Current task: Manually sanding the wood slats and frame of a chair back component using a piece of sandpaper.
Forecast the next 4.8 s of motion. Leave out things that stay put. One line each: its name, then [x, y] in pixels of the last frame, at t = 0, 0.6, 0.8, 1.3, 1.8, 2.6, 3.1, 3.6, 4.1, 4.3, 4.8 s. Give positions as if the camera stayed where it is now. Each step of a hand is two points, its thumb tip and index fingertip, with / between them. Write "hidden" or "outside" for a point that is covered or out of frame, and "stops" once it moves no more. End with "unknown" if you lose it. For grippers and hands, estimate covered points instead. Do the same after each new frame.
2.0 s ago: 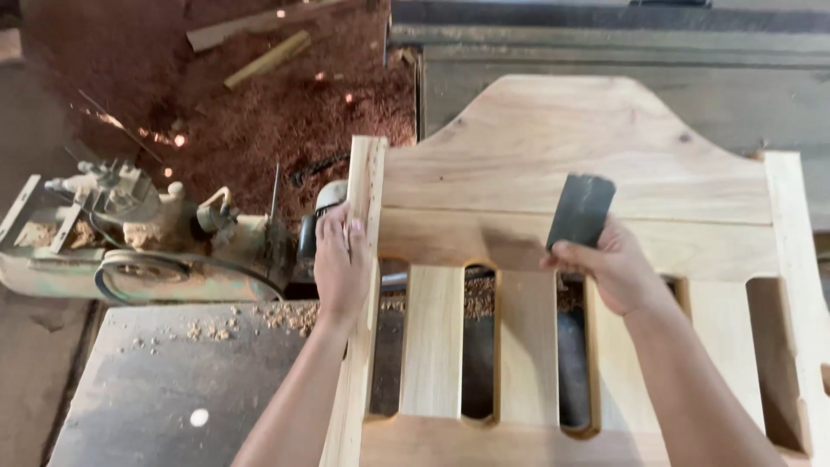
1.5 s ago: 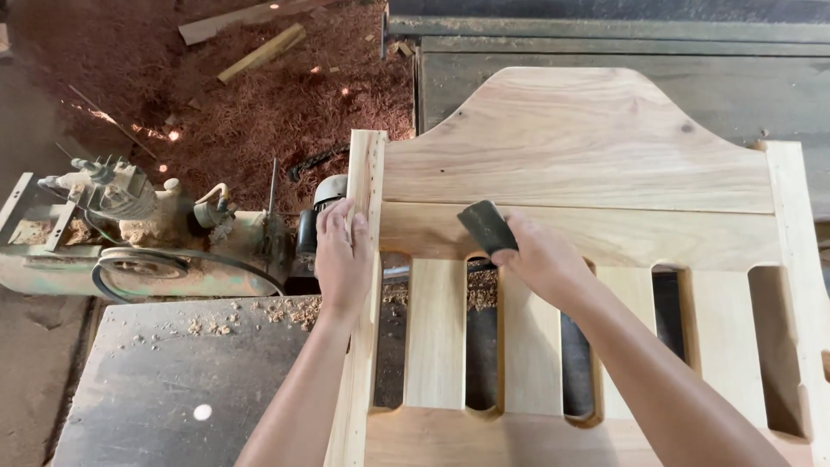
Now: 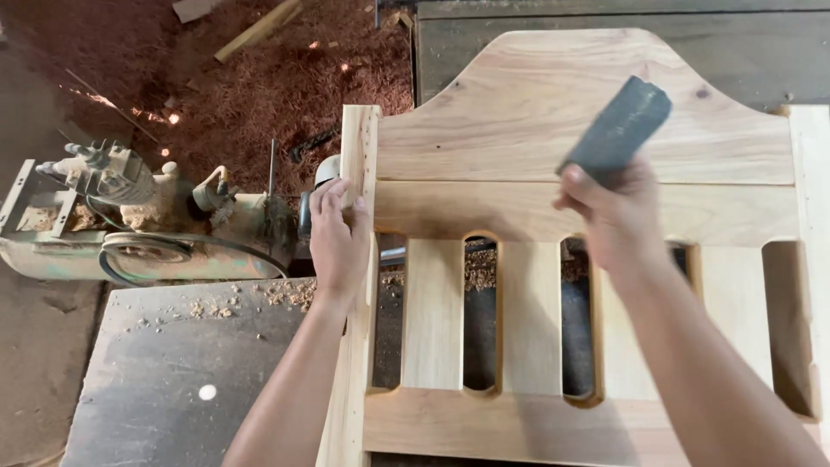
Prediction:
folded dark gray sandpaper: [616, 130] [604, 216] [572, 228] [611, 228] [578, 345] [549, 270] [556, 262] [553, 294] [551, 249] [556, 321] [737, 431]
left hand: [358, 199]/[348, 182] [364, 205]/[351, 184] [366, 207]/[351, 186] [397, 210]/[376, 175] [570, 236]/[551, 183] [471, 217]/[447, 176] [470, 214]/[445, 177] [471, 214]/[446, 177] [470, 215]/[446, 179] [469, 215]/[448, 180] [587, 405]/[561, 369]
right hand: [566, 170]/[577, 160] [593, 248]/[604, 228] [582, 238]/[601, 231] [625, 248]/[629, 229] [583, 365]/[598, 342] [540, 286]/[553, 259] [545, 293]/[562, 258] [541, 317]/[559, 280] [534, 285]/[552, 252] [554, 355]/[562, 317] [750, 440]/[755, 407]

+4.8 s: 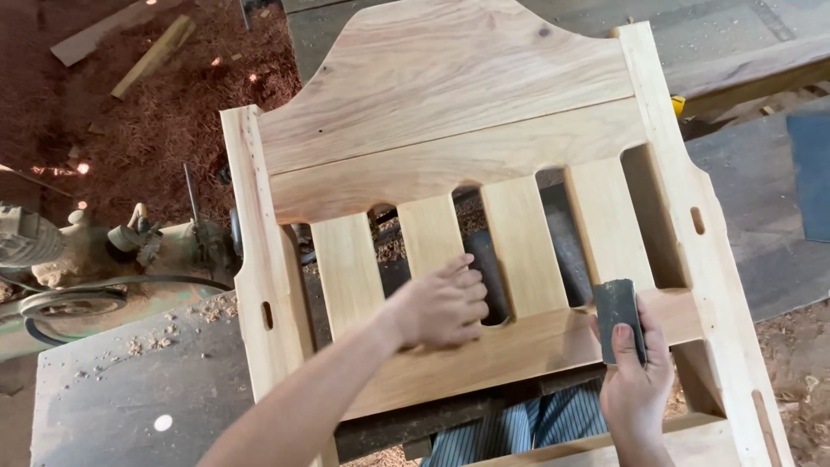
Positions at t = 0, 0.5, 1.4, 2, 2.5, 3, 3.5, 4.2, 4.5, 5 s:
folded dark gray sandpaper: [619, 320] [579, 325] [565, 324] [511, 306] [454, 317] [334, 301] [309, 249] [318, 252] [328, 291] [321, 261]
left hand: [493, 333]/[474, 311] [496, 360]/[490, 327] [461, 284]/[446, 242] [439, 322]/[410, 280] [429, 332]/[402, 299] [347, 313]/[333, 296] [315, 252]/[333, 255] [326, 255]/[326, 251] [333, 301]/[339, 299] [326, 267]/[327, 261]
right hand: [626, 325]/[630, 298] [588, 332]/[589, 302] [571, 329]/[580, 297] [519, 313]/[524, 292] [463, 325]/[466, 305] [545, 301]/[553, 279] [523, 292]/[546, 260] stops

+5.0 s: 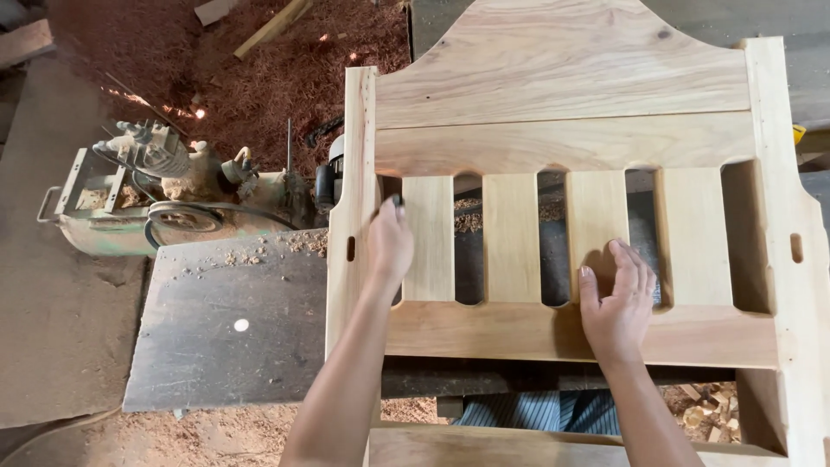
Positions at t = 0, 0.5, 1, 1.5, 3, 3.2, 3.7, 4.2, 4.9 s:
folded dark gray sandpaper: [396, 205] [398, 239] [404, 208] [393, 223] [393, 202] [406, 206] [402, 180] [404, 194] [399, 211]
left hand: [400, 210]/[400, 206] [409, 254]/[392, 226] [426, 223]/[391, 197] [425, 240]/[389, 216] [426, 221]/[388, 190] [444, 235]/[398, 202] [447, 201]/[392, 168] [441, 212]/[392, 180] [431, 236]/[388, 201]

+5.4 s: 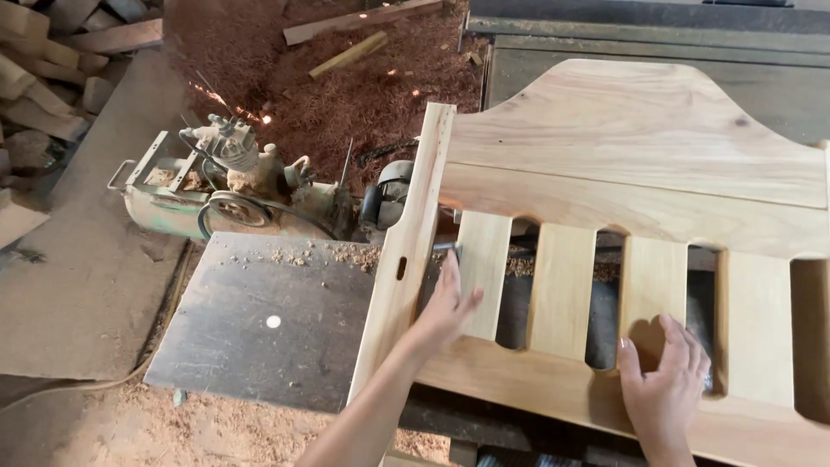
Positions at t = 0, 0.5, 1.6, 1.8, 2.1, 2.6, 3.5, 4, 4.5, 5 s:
folded dark gray sandpaper: [449, 254] [422, 222] [361, 299] [401, 306] [469, 298] [538, 281] [529, 277] [527, 257] [526, 295] [653, 359]
left hand: [481, 290]/[446, 253] [421, 232]/[408, 198] [356, 307]/[347, 279] [397, 313]/[395, 294] [469, 321]/[469, 287] [551, 313]/[535, 267] [554, 306]/[523, 263] [553, 284]/[518, 247] [530, 321]/[516, 275] [602, 341]/[580, 285]
right hand: [626, 344]/[665, 320] [633, 341]/[669, 325] [416, 424]/[418, 407] [467, 422]/[466, 405] [549, 412]/[552, 396] [723, 435]/[723, 429] [669, 382]/[691, 374] [670, 378]/[692, 372] [678, 385]/[701, 373] [649, 359]/[667, 348]

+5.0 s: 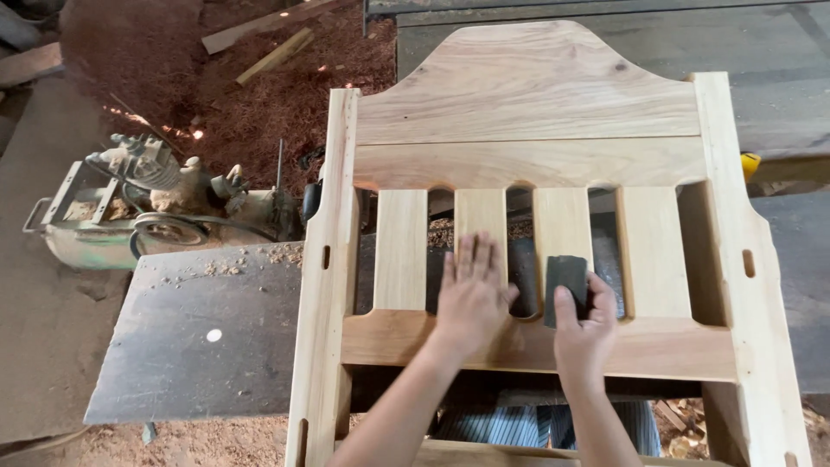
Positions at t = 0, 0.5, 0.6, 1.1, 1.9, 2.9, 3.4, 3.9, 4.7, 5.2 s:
folded dark gray sandpaper: [565, 289] [498, 253] [500, 256] [500, 230] [515, 251] [529, 243] [568, 203] [583, 180] [637, 230] [624, 219]
left hand: [519, 281]/[493, 235] [404, 164]/[363, 139] [403, 168]/[365, 140] [406, 169]/[376, 135] stops
right hand: [561, 290]/[576, 277] [487, 272]/[503, 242] [485, 271]/[504, 244] [490, 237]/[503, 214] [514, 261]/[517, 239] [519, 262]/[546, 204] [551, 218]/[567, 179] [561, 199]/[572, 164] [643, 236]/[667, 199] [605, 224]/[648, 199]

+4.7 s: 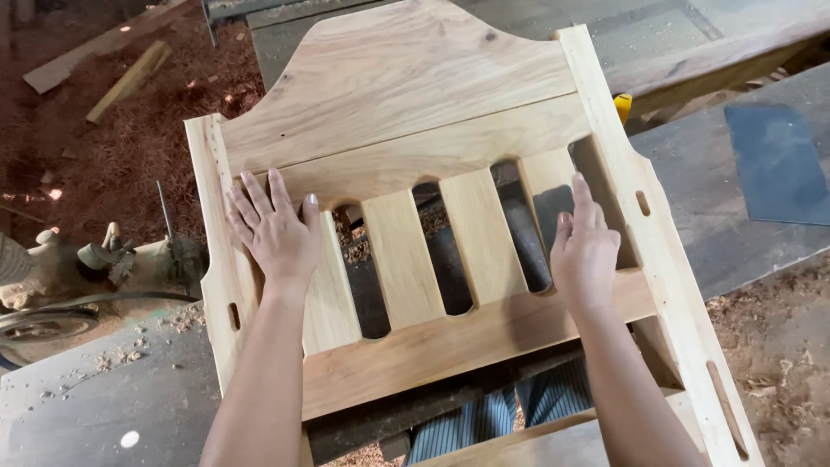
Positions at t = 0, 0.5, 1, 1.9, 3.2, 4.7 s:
folded dark gray sandpaper: [556, 214] [542, 205] [549, 239] [549, 238] [683, 306] [533, 170]
left hand: [311, 201]/[270, 173] [310, 201]/[269, 172] [309, 205]/[270, 177] [307, 204]/[268, 176] [603, 252]/[588, 201] [234, 200]/[199, 177]
right hand: [562, 219]/[575, 180] [526, 212]/[558, 181] [536, 249]/[558, 223] [534, 255]/[568, 193] [679, 305]/[699, 288] [516, 176]/[545, 159]

